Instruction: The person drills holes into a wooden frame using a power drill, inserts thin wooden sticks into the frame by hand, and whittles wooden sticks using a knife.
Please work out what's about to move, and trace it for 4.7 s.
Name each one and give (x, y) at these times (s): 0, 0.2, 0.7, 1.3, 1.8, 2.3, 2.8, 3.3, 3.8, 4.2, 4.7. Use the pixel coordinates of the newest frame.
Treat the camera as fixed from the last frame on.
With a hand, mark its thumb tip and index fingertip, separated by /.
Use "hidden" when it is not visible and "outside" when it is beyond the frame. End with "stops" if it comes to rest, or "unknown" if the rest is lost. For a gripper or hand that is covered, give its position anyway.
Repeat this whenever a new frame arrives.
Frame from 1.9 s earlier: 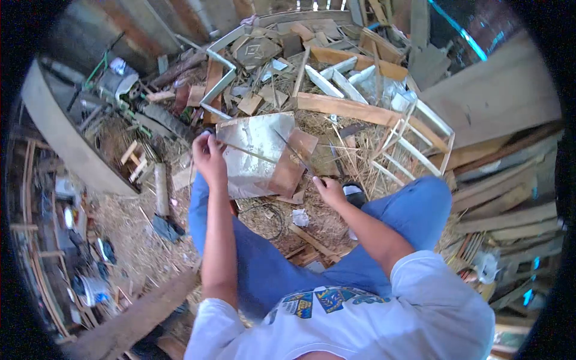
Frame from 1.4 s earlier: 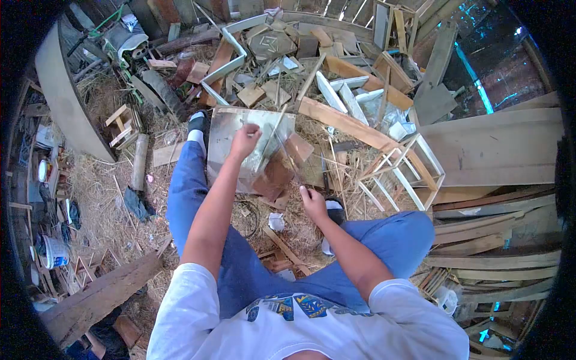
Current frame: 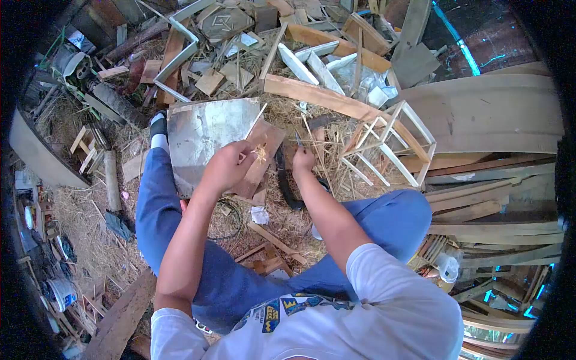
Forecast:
knife with dark handle: (300, 145) (299, 145) (297, 145) (293, 145) (293, 145) (295, 142) (297, 143) (221, 295) outside hidden hidden
thin wooden stick: (314, 144) (314, 144) (307, 130) (232, 107) (233, 108) (236, 117) (227, 118) (193, 152) (172, 332) outside (94, 350)
left hand: (254, 156)/(250, 152) (252, 153)/(247, 149) (240, 137)/(236, 132) (244, 140)/(245, 138) (242, 141)/(240, 139) (241, 146)/(243, 143) (234, 148)/(240, 144) (202, 183)/(210, 184) (195, 315)/(213, 316) outside (135, 333)/(147, 339)
right hand: (300, 146)/(298, 150) (298, 139)/(298, 145) (293, 136)/(291, 137) (255, 156)/(252, 156) (296, 163)/(301, 156) (306, 162)/(310, 153) (303, 158)/(309, 151) (305, 135)/(292, 153) (244, 314)/(253, 278) outside (135, 334)/(134, 307)

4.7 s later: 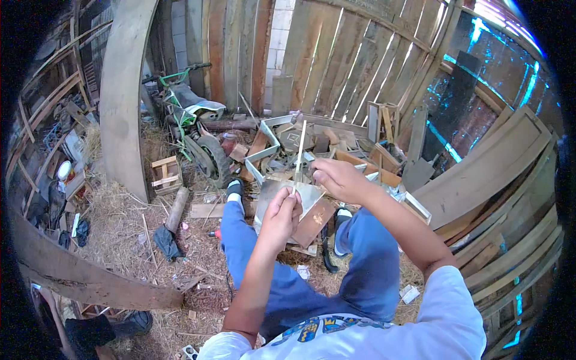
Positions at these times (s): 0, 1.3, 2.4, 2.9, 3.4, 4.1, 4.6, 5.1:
knife with dark handle: (306, 164) (303, 141) (304, 134) (291, 143) (302, 138) (311, 127) (289, 146) (318, 128)
left hand: (294, 193)/(300, 198) (296, 180)/(302, 187) (287, 183)/(292, 189) (290, 183)/(293, 188) (291, 184)/(298, 189) stops
right hand: (315, 176)/(317, 172) (309, 158)/(316, 161) (313, 151)/(320, 156) (300, 173)/(307, 172) (313, 152)/(319, 158) (321, 146)/(328, 149) (302, 175)/(311, 173) (329, 140)/(332, 147)

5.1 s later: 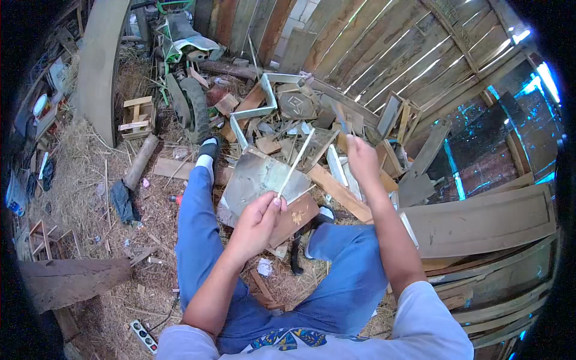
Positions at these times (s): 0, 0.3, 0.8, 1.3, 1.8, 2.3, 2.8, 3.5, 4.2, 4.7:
knife with dark handle: (343, 123) (292, 169) (342, 117) (280, 185) (306, 151) (284, 189) (362, 125) (281, 188) (274, 181) (350, 119)
thin wooden stick: (294, 166) (289, 163) (297, 165) (288, 158) (295, 161) (301, 161) (317, 181) (297, 160) (284, 163) (307, 176)
left hand: (277, 200)/(282, 210) (274, 199)/(279, 206) (280, 202)/(284, 208) (274, 200)/(277, 203) (276, 205)/(279, 205) (282, 201)/(285, 205) (293, 215)/(295, 219) (278, 202)/(281, 205) (271, 201)/(274, 206) (282, 216)/(284, 220)
right hand: (347, 138)/(346, 146) (307, 168)/(318, 172) (347, 132)/(351, 144) (291, 191)/(304, 188) (316, 161)/(323, 164) (299, 190)/(311, 188) (364, 128)/(361, 130) (292, 192)/(305, 188) (287, 185)/(303, 184) (350, 124)/(346, 131)

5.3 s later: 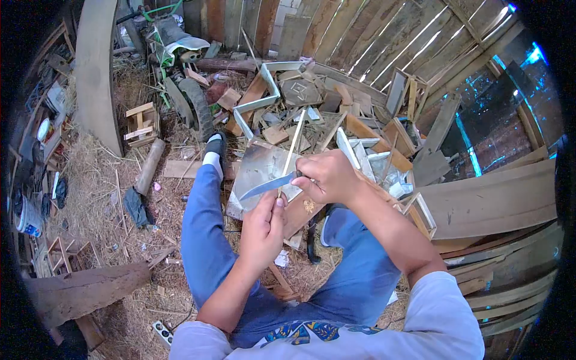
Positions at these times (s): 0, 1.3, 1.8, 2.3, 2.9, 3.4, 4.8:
knife with dark handle: (280, 182) (281, 177) (314, 140) (317, 119) (293, 179) (361, 120) (288, 175)
thin wooden stick: (291, 153) (289, 154) (283, 153) (303, 162) (305, 157) (315, 164) (292, 157)
left hand: (279, 199)/(283, 202) (278, 199)/(280, 202) (274, 195)/(276, 196) (285, 204)/(286, 205) (291, 201)/(290, 200) (299, 204)/(298, 204) (281, 199)/(285, 200)
right hand: (292, 182)/(306, 174) (292, 181)/(315, 179) (321, 150)/(329, 155) (328, 136)/(333, 141) (304, 183)/(321, 179) (361, 128)/(358, 129) (298, 178)/(315, 177)

